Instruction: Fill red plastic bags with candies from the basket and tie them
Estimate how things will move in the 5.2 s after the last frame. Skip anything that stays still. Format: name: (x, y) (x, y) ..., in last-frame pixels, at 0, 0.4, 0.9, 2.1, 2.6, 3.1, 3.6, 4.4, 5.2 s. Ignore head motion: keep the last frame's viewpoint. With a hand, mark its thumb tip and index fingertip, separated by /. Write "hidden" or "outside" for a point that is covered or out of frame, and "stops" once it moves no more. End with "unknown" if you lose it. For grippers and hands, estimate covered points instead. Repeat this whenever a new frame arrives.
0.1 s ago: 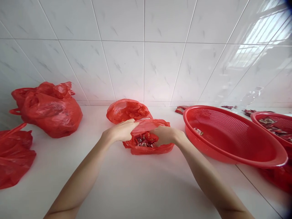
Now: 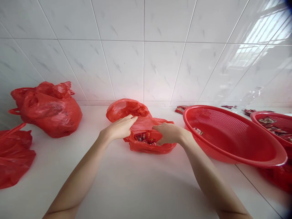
red plastic bag: (150, 137) (150, 136) (151, 134) (143, 135) (151, 129) (152, 128) (153, 134) (151, 141) (152, 140)
right hand: (159, 145)/(155, 137) (168, 138)/(158, 114) (175, 105)/(174, 98) (146, 117)/(140, 119) (166, 97)/(164, 106) (167, 97)/(167, 105) (153, 110)/(154, 113) (142, 123)/(150, 131) (151, 105)/(150, 118)

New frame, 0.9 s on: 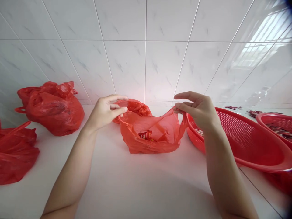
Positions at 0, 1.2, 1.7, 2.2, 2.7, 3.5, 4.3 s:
red plastic bag: (151, 134) (143, 135) (151, 129) (153, 128) (154, 134) (151, 141) (152, 140)
left hand: (127, 108)/(129, 100) (143, 103)/(138, 97) (125, 100)/(123, 89) (136, 113)/(140, 103) (144, 113)/(145, 114) (149, 115)/(150, 117) (152, 121)/(153, 118)
right hand: (176, 105)/(175, 98) (146, 117)/(141, 119) (168, 97)/(165, 106) (168, 97)/(168, 105) (154, 110)/(154, 113) (142, 123)/(150, 131) (152, 104)/(150, 118)

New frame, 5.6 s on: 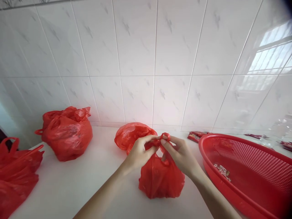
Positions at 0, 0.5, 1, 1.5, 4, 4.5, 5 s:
red plastic bag: (161, 176) (156, 172) (153, 172) (154, 173) (167, 209) (171, 213) outside
left hand: (159, 146)/(164, 138) (151, 136)/(150, 133) (146, 139)/(145, 136) (146, 132)/(145, 131) unknown
right hand: (162, 139)/(160, 146) (162, 157)/(153, 157) (170, 186)/(171, 200) (169, 149)/(166, 157) (166, 210)/(157, 197) (167, 210)/(163, 200) (164, 205)/(158, 202)

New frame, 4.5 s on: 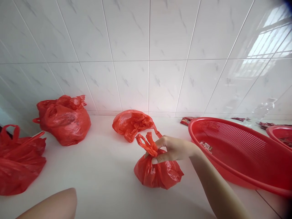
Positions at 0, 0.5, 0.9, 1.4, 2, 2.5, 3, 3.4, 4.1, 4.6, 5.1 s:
red plastic bag: (158, 170) (160, 173) (145, 175) (33, 162) (40, 161) stops
red plastic bag: hidden hidden hidden hidden (133, 131) (134, 122) (133, 116) (154, 132) (169, 146) (177, 149) (154, 149)
right hand: (155, 169)/(153, 165) (153, 166)/(149, 166) (147, 169)/(141, 162) (170, 147)/(160, 136) (174, 141)/(166, 133) (168, 142)/(163, 135) (160, 146)/(156, 138) (165, 118)/(164, 116) (170, 130)/(160, 119) (171, 132)/(165, 140) (177, 137)/(170, 137)

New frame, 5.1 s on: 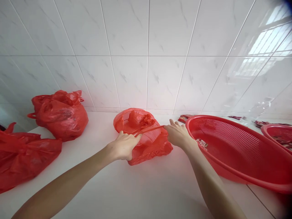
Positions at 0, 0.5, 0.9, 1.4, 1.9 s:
red plastic bag: (150, 145) (145, 150) (143, 146) (144, 146) (143, 139)
left hand: (125, 155)/(140, 142) (136, 150)/(133, 152) (121, 149)/(128, 138) (136, 145)/(137, 151) (130, 138)/(129, 145)
right hand: (174, 134)/(167, 133) (158, 146)/(156, 154) (162, 156)/(159, 152) (160, 150)/(157, 153) (155, 143)/(159, 150)

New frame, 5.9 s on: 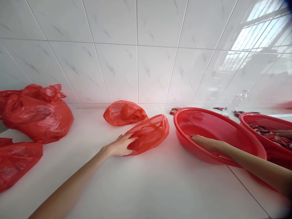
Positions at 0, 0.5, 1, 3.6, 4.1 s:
red plastic bag: (147, 135) (147, 135) (147, 135) (144, 144) (144, 144)
left hand: (136, 152)/(140, 138) (136, 152)/(140, 138) (136, 152)/(140, 138) (130, 148)/(133, 139) (130, 148)/(133, 139)

